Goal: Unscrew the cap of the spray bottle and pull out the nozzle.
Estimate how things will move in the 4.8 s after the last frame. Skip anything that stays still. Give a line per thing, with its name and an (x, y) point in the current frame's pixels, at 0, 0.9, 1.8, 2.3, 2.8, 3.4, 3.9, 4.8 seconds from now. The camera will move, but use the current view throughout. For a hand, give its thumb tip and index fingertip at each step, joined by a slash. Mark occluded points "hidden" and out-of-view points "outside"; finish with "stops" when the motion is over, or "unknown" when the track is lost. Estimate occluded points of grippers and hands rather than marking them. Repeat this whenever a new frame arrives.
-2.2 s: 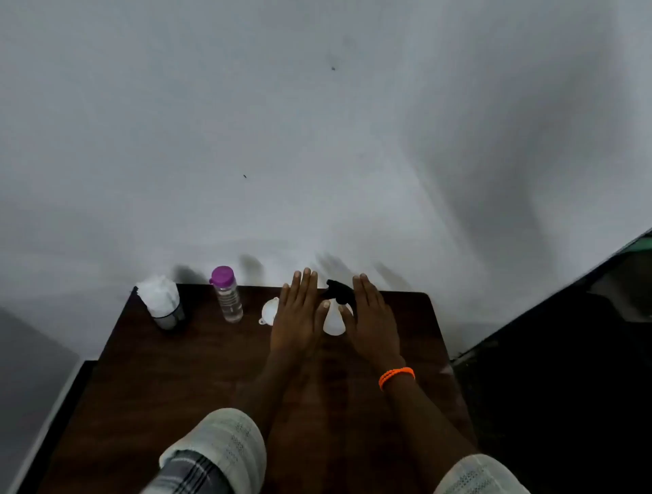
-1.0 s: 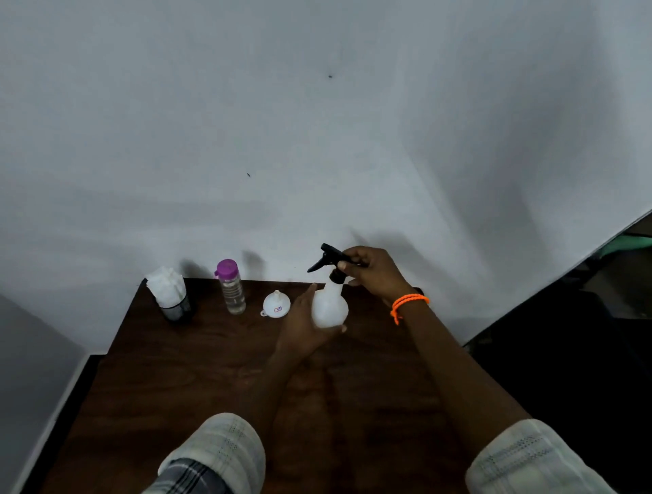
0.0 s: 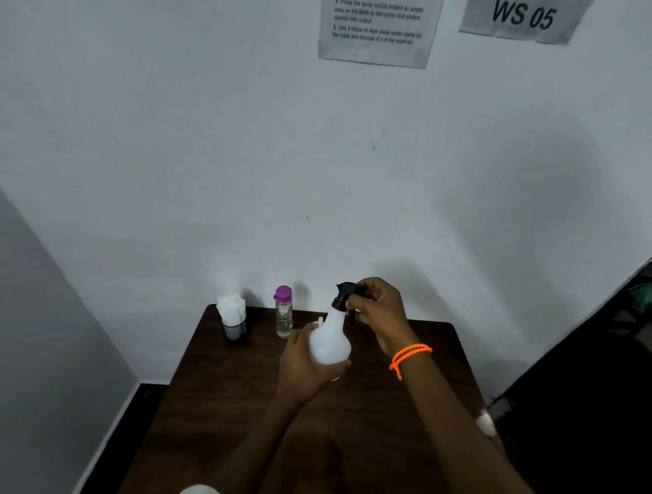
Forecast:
white plastic spray bottle: (330, 343) (331, 352) (327, 342) (325, 345) (332, 346) (327, 337) (329, 331) (322, 329)
black spray nozzle with tube: (346, 293) (350, 297) (340, 280) (336, 283) (340, 280) (340, 277) (350, 279) (345, 279)
left hand: (350, 365)/(318, 326) (348, 377)/(329, 341) (343, 365)/(323, 322) (340, 369)/(324, 324) (345, 368)/(335, 328) (344, 362)/(329, 324) (344, 358)/(326, 318) (339, 352)/(320, 319)
right hand: (349, 304)/(353, 293) (322, 303)/(352, 310) (326, 305)/(340, 294) (322, 307)/(326, 302) (333, 304)/(339, 296) (333, 280)/(355, 283) (330, 281)/(360, 272) (344, 288)/(374, 274)

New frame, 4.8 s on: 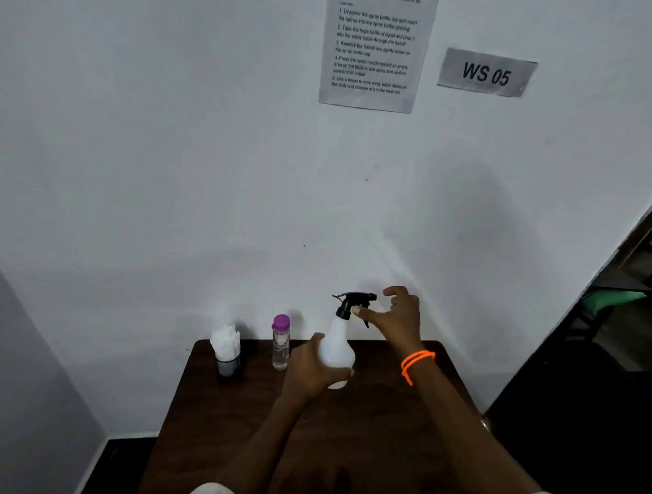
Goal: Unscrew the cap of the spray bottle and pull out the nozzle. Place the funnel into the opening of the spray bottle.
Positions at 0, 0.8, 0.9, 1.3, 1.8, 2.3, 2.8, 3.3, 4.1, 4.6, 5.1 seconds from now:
white plastic spray bottle: (336, 352) (347, 360) (348, 360) (341, 364) (328, 359) (325, 346) (318, 362) (306, 402) (309, 441) stops
black spray nozzle with tube: (354, 301) (354, 299) (354, 300) (361, 271) (401, 249) (399, 318) (415, 307) (384, 361) (339, 422) (339, 424) (340, 431)
left hand: (356, 373)/(332, 343) (365, 380)/(345, 345) (365, 381)/(344, 343) (361, 387)/(340, 351) (345, 380)/(326, 351) (343, 363)/(310, 331) (336, 381)/(312, 345) (312, 424)/(302, 387) (313, 462)/(296, 420) (291, 465)/(274, 424) (303, 392)/(302, 378)
right hand: (355, 310)/(380, 296) (355, 321)/(353, 310) (352, 323)/(353, 312) (356, 296)/(361, 283) (389, 266)/(394, 259) (389, 312)/(391, 313) (411, 300)/(409, 303) (377, 358)/(382, 354) (330, 429)/(343, 422) (327, 420)/(345, 416) (325, 369)/(330, 367)

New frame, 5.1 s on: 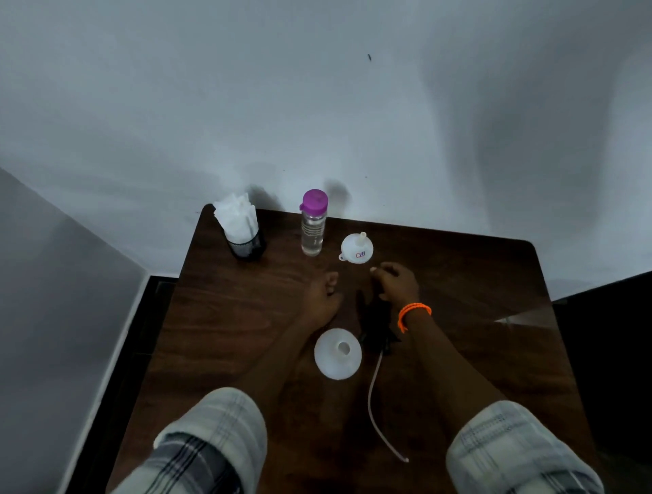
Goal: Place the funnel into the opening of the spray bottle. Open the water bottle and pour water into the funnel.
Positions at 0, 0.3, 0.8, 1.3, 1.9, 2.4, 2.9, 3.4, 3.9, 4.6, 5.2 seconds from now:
small white funnel: (357, 249) (357, 248) (366, 248) (366, 268) (368, 323) (356, 335) (348, 347) stops
clear water bottle: (313, 232) (313, 232) (313, 232) (313, 232) (313, 232) (313, 232) (313, 232) (313, 232) (313, 232) (314, 228) (339, 232)
purple bottle cap: (315, 202) (315, 202) (315, 202) (315, 202) (315, 202) (315, 202) (315, 202) (315, 202) (315, 202) (314, 203) (330, 185)
left hand: (338, 298)/(338, 277) (360, 263)/(351, 248) (358, 265)/(359, 240) (351, 278)/(350, 259) (342, 318)/(333, 296) (329, 342)/(314, 313) (321, 353)/(311, 329) (319, 350)/(305, 328) (298, 306)/(292, 296) (324, 230)/(312, 216) (355, 218)/(338, 205)
right hand: (371, 271)/(378, 267) (370, 253)/(373, 245) (384, 245)/(379, 247) (413, 262)/(390, 275) (390, 306)/(387, 305) (379, 343)/(385, 333) (370, 355)/(376, 345) (366, 352)/(374, 340) (362, 311)/(369, 309) (318, 252)/(317, 222) (331, 249)/(338, 212)

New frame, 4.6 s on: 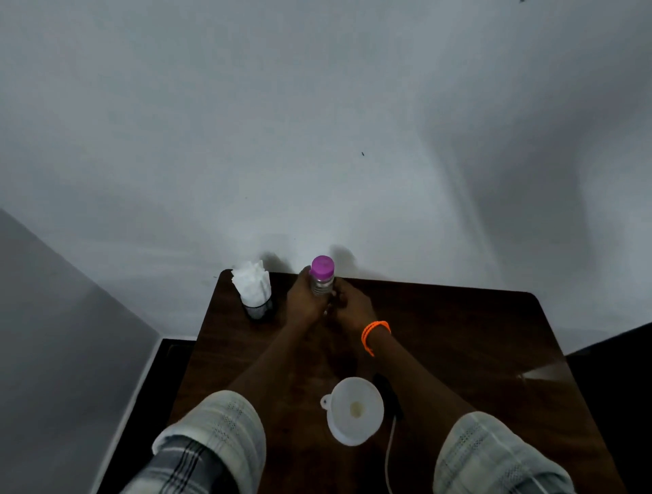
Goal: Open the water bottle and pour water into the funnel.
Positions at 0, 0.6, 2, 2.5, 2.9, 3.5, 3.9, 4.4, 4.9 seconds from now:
clear water bottle: (322, 288) (345, 293) (392, 375) (405, 365) (398, 362) (393, 359) (393, 359) (393, 364) (384, 364)
purple bottle cap: (322, 267) (336, 253) (402, 325) (412, 305) (399, 305) (390, 305) (395, 307) (392, 307) (385, 311)
left hand: (332, 291)/(320, 279) (358, 281)/(343, 270) (426, 353)/(399, 298) (409, 346)/(384, 268) (391, 322)/(385, 256) (412, 329)/(390, 246) (412, 338)/(390, 251) (402, 344)/(381, 248) (400, 331)/(395, 250)
right hand: (326, 312)/(324, 283) (339, 310)/(343, 276) (378, 407)/(387, 364) (389, 399)/(404, 352) (382, 401)/(396, 351) (376, 397)/(390, 349) (379, 395)/(391, 349) (376, 401)/(387, 353) (370, 399)/(380, 354)

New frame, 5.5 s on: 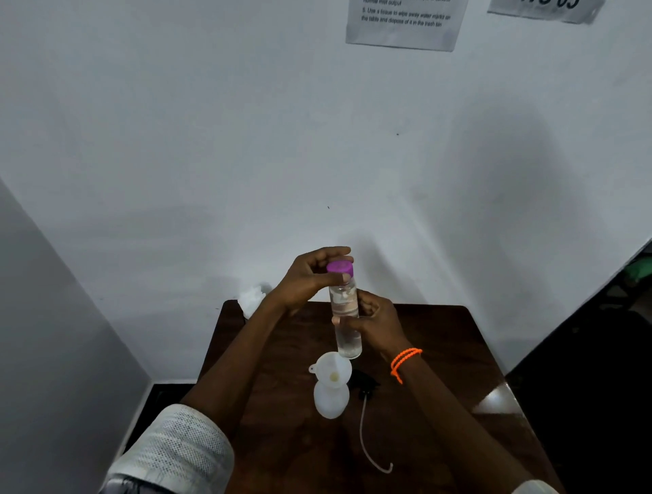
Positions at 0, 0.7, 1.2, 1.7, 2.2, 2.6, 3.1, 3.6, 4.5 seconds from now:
clear water bottle: (345, 316) (364, 318) (372, 353) (375, 370) (377, 373) (377, 371) (375, 367) stops
purple bottle cap: (340, 268) (306, 278) (294, 360) (299, 372) stops
left hand: (344, 282)/(346, 254) (310, 260)/(313, 265) (299, 342)/(298, 357) (301, 355)/(306, 372) (299, 353)/(302, 368) stops
right hand: (335, 322)/(340, 301) (355, 331)/(359, 309) (367, 370)/(366, 337) (373, 389)/(370, 355) (376, 392)/(376, 362) (371, 386)/(370, 364) (370, 378)/(372, 358) (372, 378)/(374, 353) (374, 376)/(376, 353)

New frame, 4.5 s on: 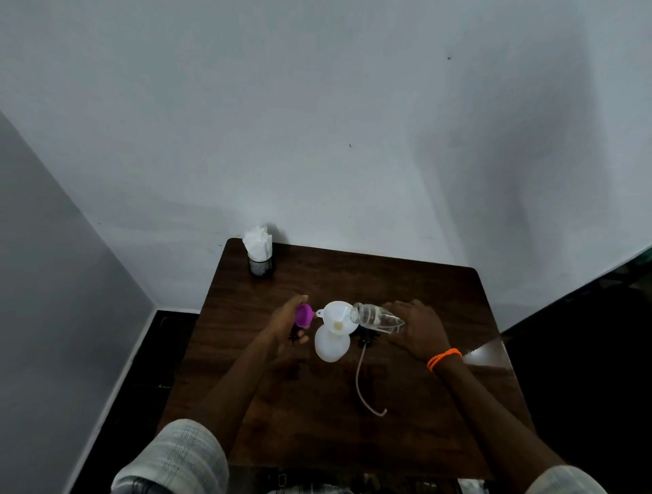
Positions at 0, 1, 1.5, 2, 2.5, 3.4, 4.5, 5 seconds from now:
right hand: (381, 332)/(384, 308) (386, 332)/(390, 306) (387, 332)/(389, 306) (388, 331)/(388, 304) (386, 332)/(389, 311) (392, 333)/(389, 307) (399, 339)/(392, 308) (398, 334)/(392, 303)

